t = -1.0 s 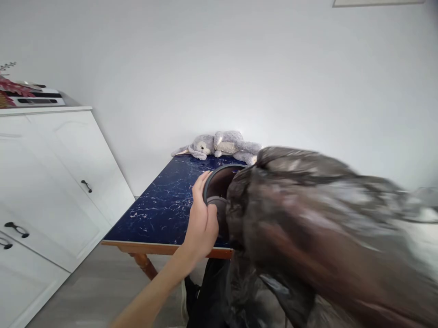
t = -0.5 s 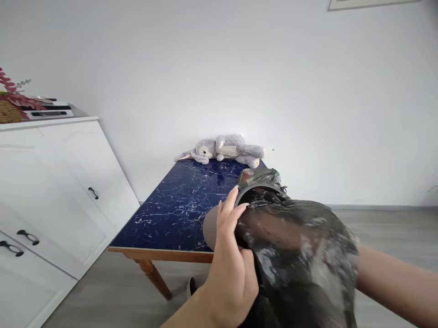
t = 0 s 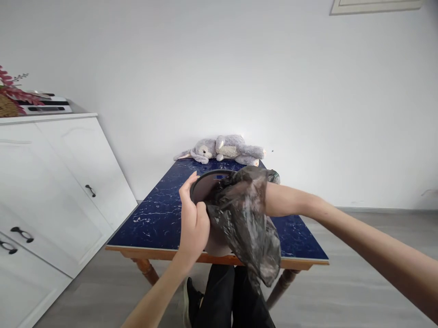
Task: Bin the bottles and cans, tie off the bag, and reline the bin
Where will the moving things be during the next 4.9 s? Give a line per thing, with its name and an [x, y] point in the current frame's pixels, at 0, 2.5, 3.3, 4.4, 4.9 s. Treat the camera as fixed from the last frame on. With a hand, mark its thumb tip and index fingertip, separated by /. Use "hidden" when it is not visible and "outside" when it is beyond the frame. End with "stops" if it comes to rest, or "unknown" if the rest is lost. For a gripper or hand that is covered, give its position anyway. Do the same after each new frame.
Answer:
small mauve waste bin: [216, 214] [266, 219] [290, 216] stops
empty black bin liner: hidden [279, 194] [302, 191] stops
left hand: [200, 201]/[197, 177] [197, 226]/[193, 210] [196, 225]/[194, 213] [193, 224]/[193, 215] [193, 224]/[193, 216]

